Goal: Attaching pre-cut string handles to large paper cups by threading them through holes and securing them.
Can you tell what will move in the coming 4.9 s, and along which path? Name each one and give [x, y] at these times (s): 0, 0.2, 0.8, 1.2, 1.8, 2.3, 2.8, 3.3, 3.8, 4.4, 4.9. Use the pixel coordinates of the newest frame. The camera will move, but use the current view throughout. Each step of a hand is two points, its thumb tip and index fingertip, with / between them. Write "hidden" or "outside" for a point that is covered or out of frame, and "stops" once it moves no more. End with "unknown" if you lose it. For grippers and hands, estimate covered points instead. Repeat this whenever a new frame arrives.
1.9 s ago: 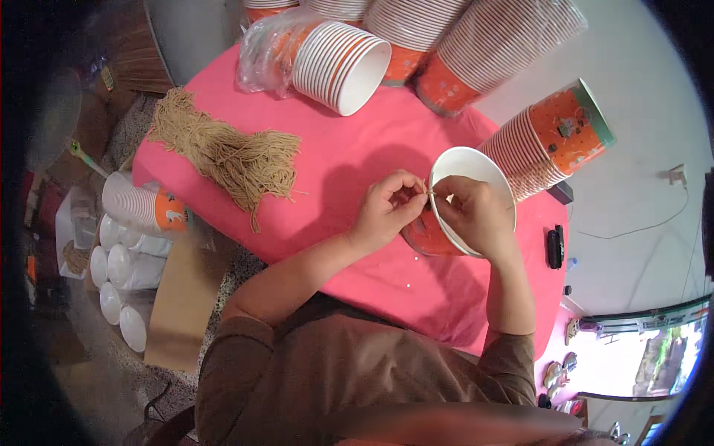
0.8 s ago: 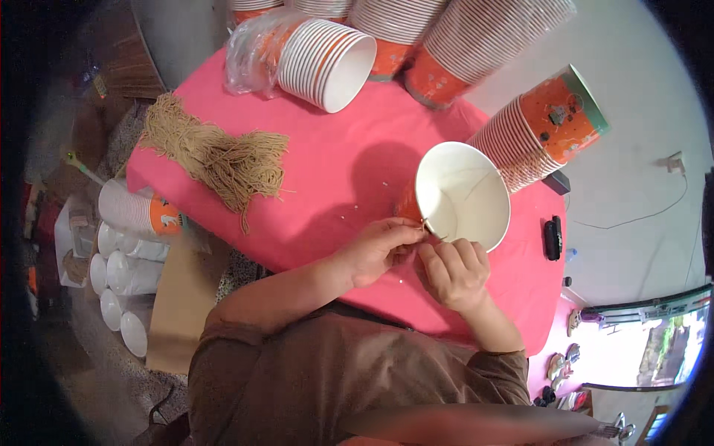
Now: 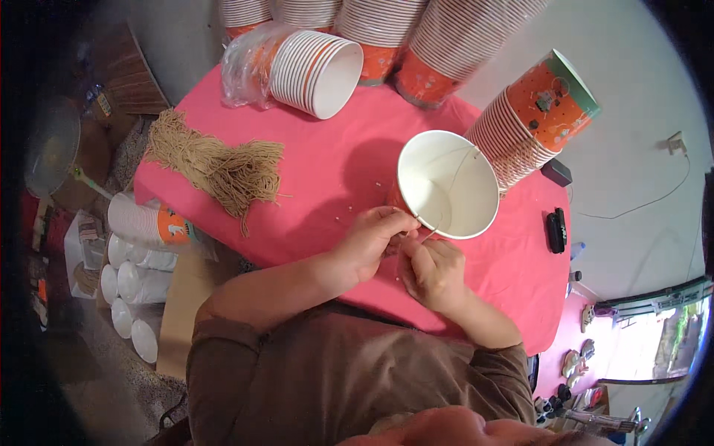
large orange paper cup with green base: [445, 186] [450, 182] [448, 177] [429, 164] [421, 174] [435, 183] [410, 181] [434, 181] [578, 78] [600, 69] [563, 97]
tan twine string handle: [436, 226] [441, 221] [445, 220] [441, 211] [444, 229] [440, 211] [459, 189] [456, 167] [549, 123] [610, 96] [575, 126]
left hand: [412, 220]/[411, 226] [414, 210]/[417, 216] [400, 196]/[407, 189] [375, 190]/[380, 183] [363, 202]/[371, 195] [370, 213]/[381, 204] [365, 171]/[370, 159] [380, 140]/[387, 140] [358, 182]/[363, 174] [352, 190]/[356, 184] [351, 191]/[355, 185]
right hand: [406, 257]/[408, 247] [415, 249]/[416, 241] [440, 258]/[442, 243] [475, 230]/[474, 215] [474, 207]/[465, 193] [461, 205]/[443, 194] [491, 209]/[490, 194] [479, 234]/[484, 199] [659, 114]/[652, 89] [653, 71]/[651, 95] [608, 82]/[607, 101]

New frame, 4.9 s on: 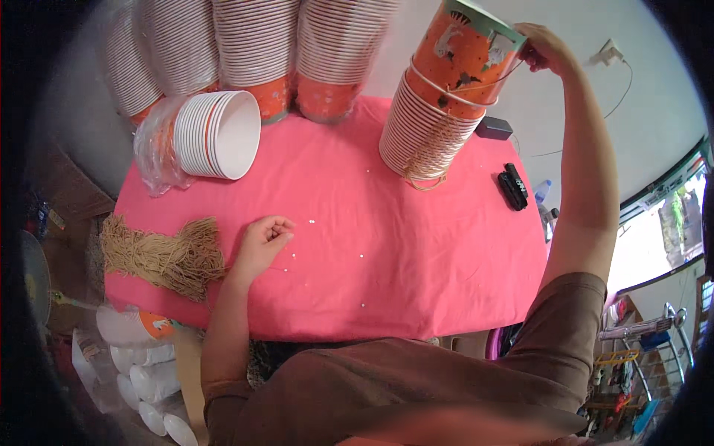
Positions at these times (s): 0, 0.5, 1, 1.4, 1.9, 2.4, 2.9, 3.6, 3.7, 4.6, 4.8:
tan twine string handle: [491, 81] [488, 90] [482, 96] [478, 99] [463, 118] [463, 118] hidden hidden hidden hidden hidden
left hand: [290, 236]/[292, 229] [290, 237]/[291, 229] [288, 237]/[290, 229] [288, 238]/[290, 229] [291, 236]/[292, 228] [294, 235]/[294, 229] [298, 237]/[298, 231] [298, 241]/[297, 234] [297, 240]/[298, 234] [209, 183]/[206, 143] [225, 184]/[225, 141]
right hand: [514, 21]/[519, 41] [509, 28]/[509, 42] [503, 30]/[505, 45] [501, 33]/[502, 48] [503, 82]/[486, 98] [465, 138]/[482, 105] [452, 123]/[478, 103] [399, 171]/[394, 154] [402, 171]/[396, 154] [220, 178]/[219, 175] [232, 178]/[237, 170]

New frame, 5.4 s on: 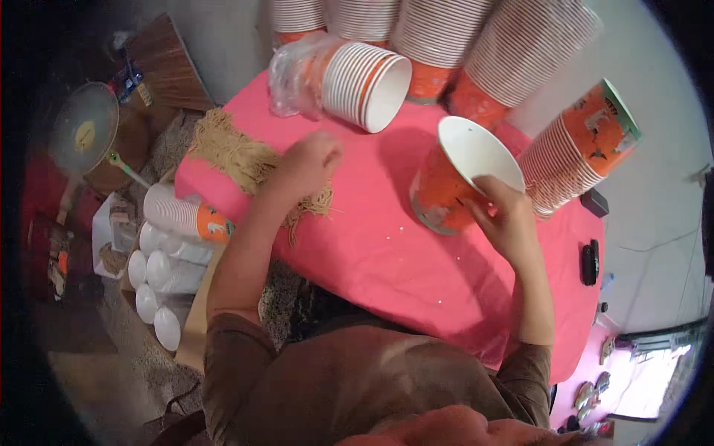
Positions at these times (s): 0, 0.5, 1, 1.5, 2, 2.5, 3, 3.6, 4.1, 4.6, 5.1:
tan twine string handle: hidden [314, 187] [364, 222] [391, 214] [360, 209] [359, 205] [430, 202] [425, 200] [444, 195] [465, 206] [448, 202]
left hand: [338, 158]/[338, 153] [341, 210]/[337, 209] [410, 230]/[407, 226] [417, 215]/[413, 213] [424, 212]/[420, 210] [429, 212]/[422, 202] [369, 232]/[383, 229] [376, 195]/[379, 195] [420, 184]/[426, 179] [431, 192]/[435, 192] [418, 203]/[423, 200]
right hand: [472, 205]/[476, 185] [471, 236]/[470, 212] [498, 224]/[495, 210] [456, 214]/[452, 202] [453, 195]/[447, 194] [449, 197]/[444, 194] [593, 206]/[598, 204] [478, 209]/[478, 207] [452, 201]/[457, 200] [471, 186]/[471, 176] [461, 211]/[462, 202]

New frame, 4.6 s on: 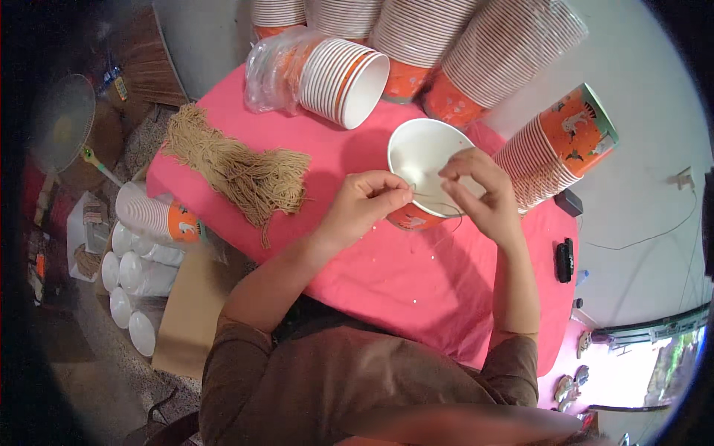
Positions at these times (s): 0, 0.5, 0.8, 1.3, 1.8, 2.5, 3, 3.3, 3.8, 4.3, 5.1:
tan twine string handle: [442, 205] [425, 201] [411, 208] [406, 201] [412, 198] [416, 189] [422, 184] [419, 194] [402, 223] [401, 225] [378, 247]
left hand: [408, 191]/[412, 191] [394, 202]/[399, 199] [394, 210]/[400, 209] [396, 201]/[393, 200] [388, 197]/[391, 199] [401, 195]/[406, 196] [402, 201]/[408, 201] [394, 207]/[401, 206] [398, 237]/[410, 241] [397, 240]/[406, 238] [396, 195]/[399, 200]
right hand: [449, 185]/[449, 175] [439, 210]/[440, 201] [414, 206]/[416, 197] [407, 199]/[416, 202] [409, 206]/[413, 196] [423, 188]/[422, 185] [432, 176]/[435, 173] [434, 187]/[439, 179] [412, 265]/[406, 251] [413, 257]/[417, 247] [375, 295]/[385, 292]

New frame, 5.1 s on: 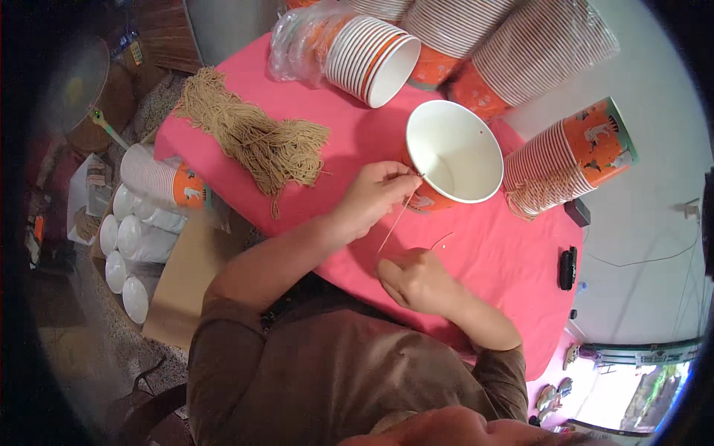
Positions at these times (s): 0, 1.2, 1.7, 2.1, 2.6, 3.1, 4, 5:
large orange paper cup with green base: [450, 156] [450, 156] [450, 156] [450, 156] [450, 156] [463, 142] [458, 207] [452, 201]
tan twine string handle: [393, 229] [461, 219] [406, 236] [392, 244] [394, 221] [521, 106] [494, 159] [450, 193]
left hand: [416, 178]/[418, 183] [432, 214]/[439, 203] [420, 178]/[426, 183] [429, 177]/[433, 185] [391, 143]/[398, 147] [442, 191]/[455, 172] [452, 176]/[454, 185] [416, 243]/[411, 231]
right hand: [384, 278]/[395, 277] [487, 256]/[482, 250] [398, 289]/[395, 282] [379, 296]/[374, 284] [411, 295]/[399, 290] [581, 117]/[576, 100] [559, 127]/[557, 115] [442, 241]/[439, 236]

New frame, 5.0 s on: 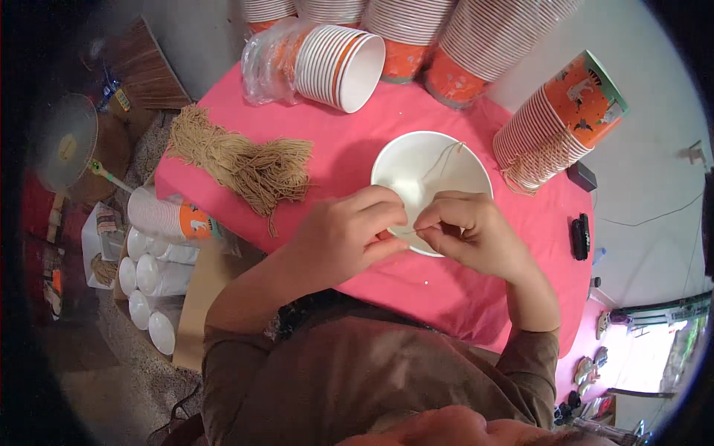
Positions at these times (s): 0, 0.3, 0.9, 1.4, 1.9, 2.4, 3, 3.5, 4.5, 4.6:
large orange paper cup with green base: [430, 192] [434, 191] [462, 187] [457, 164] [457, 159] [436, 160] stops
tan twine string handle: [427, 184] [421, 181] [460, 171] [449, 166] [454, 167] [425, 178] [422, 166] [417, 160] [406, 167] [406, 167]
left hand: [401, 240]/[395, 228] [381, 234]/[391, 223] [386, 237]/[401, 224] [401, 196]/[414, 183] [415, 182]/[413, 171] [391, 153]/[393, 143] [405, 164]/[411, 172] [401, 169]/[411, 164] [389, 171]/[399, 171] [400, 171]/[404, 167]
right hand: [428, 233]/[423, 230] [434, 236]/[432, 231] [430, 240]/[433, 233] [430, 231]/[428, 214] [431, 193]/[430, 179] [454, 177]/[452, 167] [433, 153]/[425, 138] [436, 159]/[434, 152] [407, 163]/[413, 155] [408, 167]/[414, 161]

